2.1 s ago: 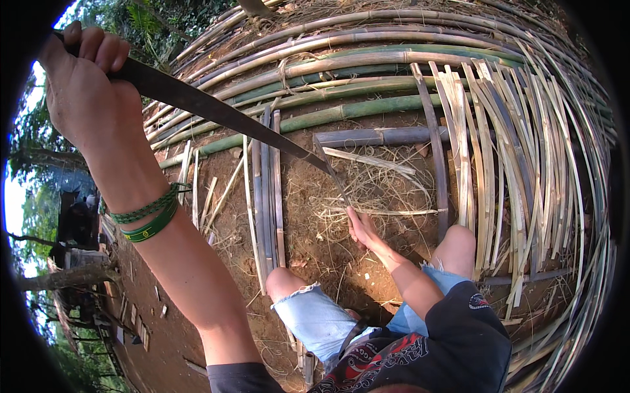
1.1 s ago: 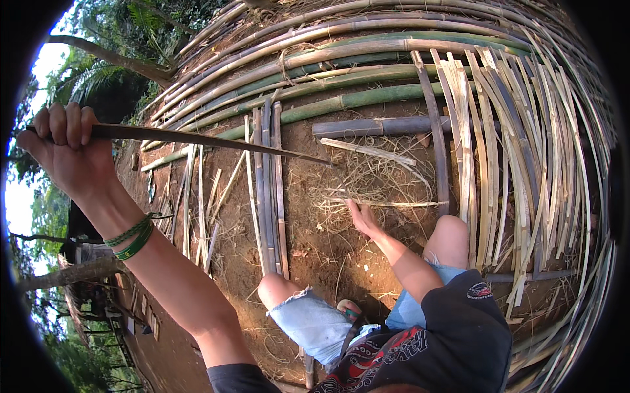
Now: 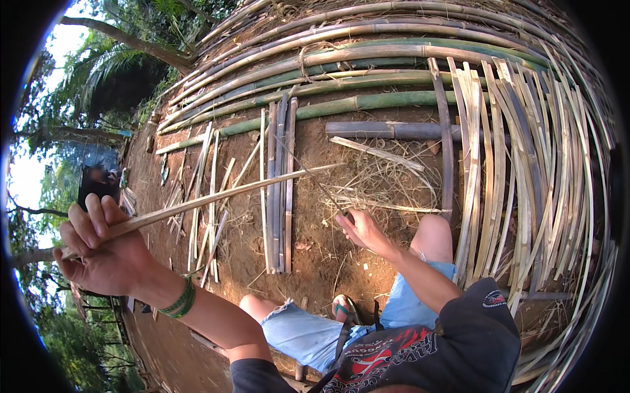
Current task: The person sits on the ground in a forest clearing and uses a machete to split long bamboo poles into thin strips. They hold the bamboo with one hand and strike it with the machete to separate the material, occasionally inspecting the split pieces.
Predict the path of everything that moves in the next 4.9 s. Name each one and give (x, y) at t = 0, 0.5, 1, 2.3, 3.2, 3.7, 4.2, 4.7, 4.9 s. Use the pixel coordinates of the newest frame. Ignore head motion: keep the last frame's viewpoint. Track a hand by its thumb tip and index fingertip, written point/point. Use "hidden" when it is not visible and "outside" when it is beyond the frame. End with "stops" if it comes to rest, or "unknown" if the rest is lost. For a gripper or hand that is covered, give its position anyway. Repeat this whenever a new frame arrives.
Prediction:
flat split bamboo slat: (222, 195) (259, 246) (252, 248) (241, 240) (233, 233) (237, 232) (238, 222) (222, 219) (206, 217)
machete: (315, 180) (320, 201) (321, 187) (328, 198) (342, 190) (346, 189) (359, 177) (357, 180) (348, 177)
left hand: (58, 248)/(86, 257) (141, 357)/(164, 355) (144, 363)/(168, 361) (129, 334)/(148, 335) (126, 311)/(142, 314) (123, 322)/(141, 315) (117, 313)/(135, 307) (106, 285)/(121, 286) (100, 269)/(115, 271)
right hand: (338, 218)/(346, 222) (349, 223)/(362, 232) (347, 208)/(360, 224) (354, 212)/(365, 219) (356, 208)/(369, 223) (357, 202)/(370, 217) (367, 194)/(377, 208) (363, 200)/(371, 214) (358, 195)/(369, 214)

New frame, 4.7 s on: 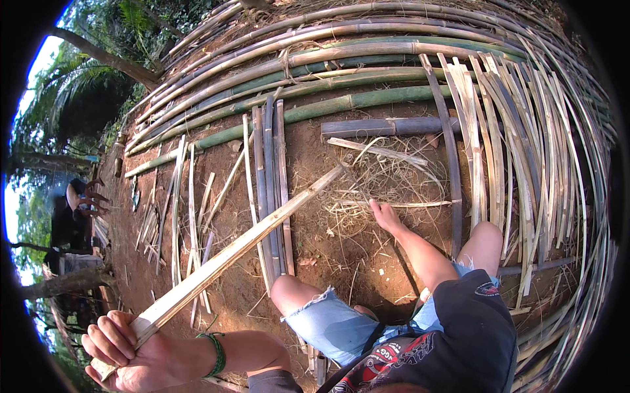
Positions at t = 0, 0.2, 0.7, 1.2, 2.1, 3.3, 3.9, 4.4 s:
flat split bamboo slat: (241, 245) (221, 245) (230, 237) (235, 238) (222, 232) (215, 245) (213, 253) (224, 258)
machete: (358, 185) (351, 182) (364, 196) (356, 208) (356, 204) (362, 203) (338, 215) (329, 217)
left hand: (93, 368)/(114, 364) (76, 343)/(98, 344) unknown
right hand: (370, 205)/(377, 219) (365, 200)/(377, 218) (379, 215)/(386, 236) (371, 227)/(381, 243) (366, 221)/(370, 243) (372, 223)/(378, 243) (352, 242)/(356, 256) (345, 254)/(343, 243)

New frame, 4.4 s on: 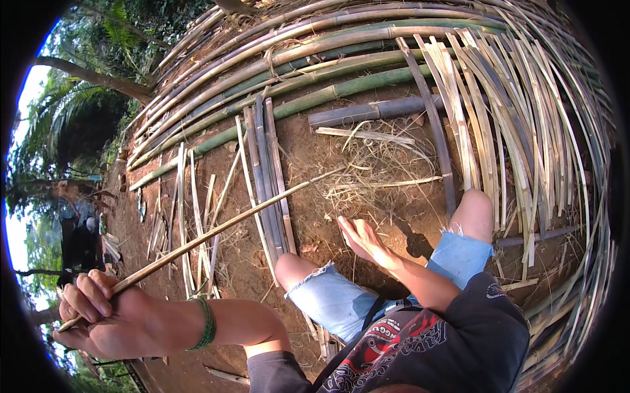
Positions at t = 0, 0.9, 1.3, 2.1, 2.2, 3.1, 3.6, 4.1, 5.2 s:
flat split bamboo slat: (217, 231) (232, 221) (215, 227) (285, 270) (290, 273) (305, 296) (305, 304) (326, 286) (331, 281)
machete: (321, 196) (361, 181) (356, 185) (347, 193) (337, 195) (254, 360) (285, 286) (288, 314) (337, 234)
left hand: (60, 330)/(80, 316) (60, 335)/(81, 325) (53, 307)/(77, 307) outside outside outside outside unknown
right hand: (340, 232)/(336, 220) (368, 201)/(374, 219) (371, 201)/(376, 218) (367, 224)/(377, 243) (367, 229)/(379, 251) (369, 350)/(373, 334) (377, 329)/(385, 317) (381, 315)/(390, 312) (382, 274)/(389, 275)

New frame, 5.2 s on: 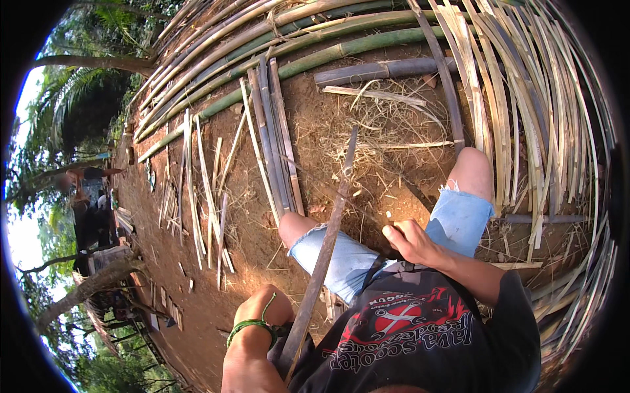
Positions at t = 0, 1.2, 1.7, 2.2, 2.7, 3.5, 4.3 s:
flat split bamboo slat: (326, 251) (313, 238) (302, 237) (296, 226) (289, 220) (280, 217) (282, 224)
machete: (340, 198) (356, 177) (322, 220) (346, 178) (367, 140) (365, 151) (377, 138)
left hand: outside outside outside outside/(221, 384) (217, 388)/(220, 369) (218, 384)/(219, 365) outside/(217, 375)
right hand: (384, 242)/(392, 242) (392, 208)/(400, 215) (375, 230)/(383, 232) (382, 197)/(394, 208) (386, 161)/(400, 176) (387, 168)/(403, 181) (393, 157)/(407, 173)

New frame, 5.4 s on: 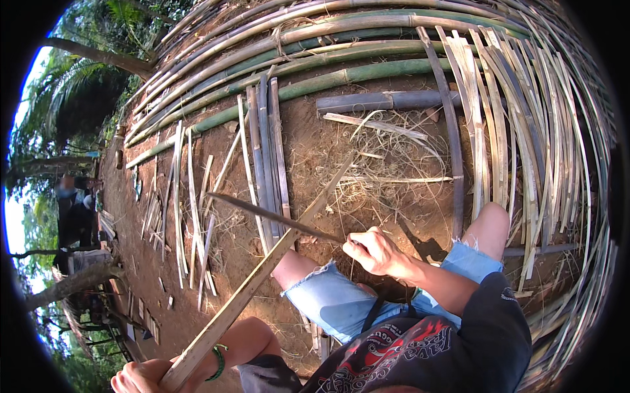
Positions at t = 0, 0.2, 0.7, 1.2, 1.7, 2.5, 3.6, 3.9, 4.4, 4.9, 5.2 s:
flat split bamboo slat: (269, 264) (263, 267) (263, 263) (265, 260) (260, 257) (268, 257) (250, 265) (238, 285) (287, 332) (297, 309) (296, 306)
machete: (287, 222) (330, 187) (323, 192) (351, 183) (362, 170) (368, 181) (374, 175) (308, 200) (326, 218) (343, 199) (299, 228)
right hand: (349, 243)/(362, 249) (366, 219)/(378, 233) (363, 222)/(375, 234) (375, 200)/(388, 216) (380, 186)/(397, 202) (388, 191)/(402, 210) (388, 192)/(397, 213) (352, 261)/(352, 255) (371, 276)/(375, 280) (375, 254)/(375, 251) (362, 278)/(361, 272)

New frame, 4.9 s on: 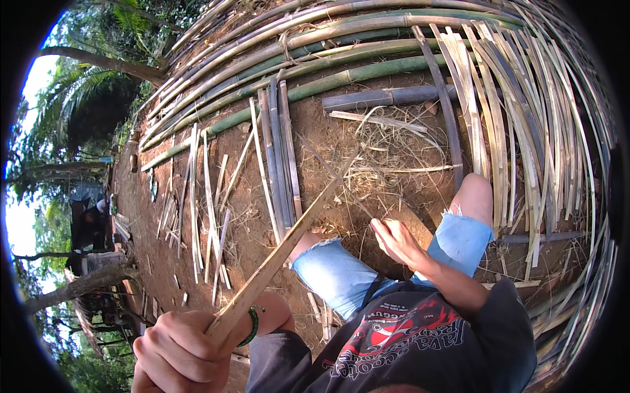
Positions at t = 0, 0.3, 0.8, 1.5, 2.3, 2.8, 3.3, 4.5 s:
flat split bamboo slat: (290, 241) (289, 238) (295, 237) (285, 218) (264, 206) (219, 213) (283, 189) (257, 147)
machete: (343, 185) (304, 210) (357, 180) (365, 170) (368, 167) (365, 170) (369, 127) (370, 41)
left hand: outside outside/(178, 391) outside (142, 369)/(152, 363) (109, 320)/(124, 329) (74, 271)/(98, 286) unknown
right hand: (374, 235)/(373, 231) (362, 254)/(361, 250) (373, 221)/(378, 216) (374, 191)/(388, 205) (379, 186)/(388, 205) (373, 194)/(384, 210) (334, 137)/(341, 125) (367, 64)/(368, 82)

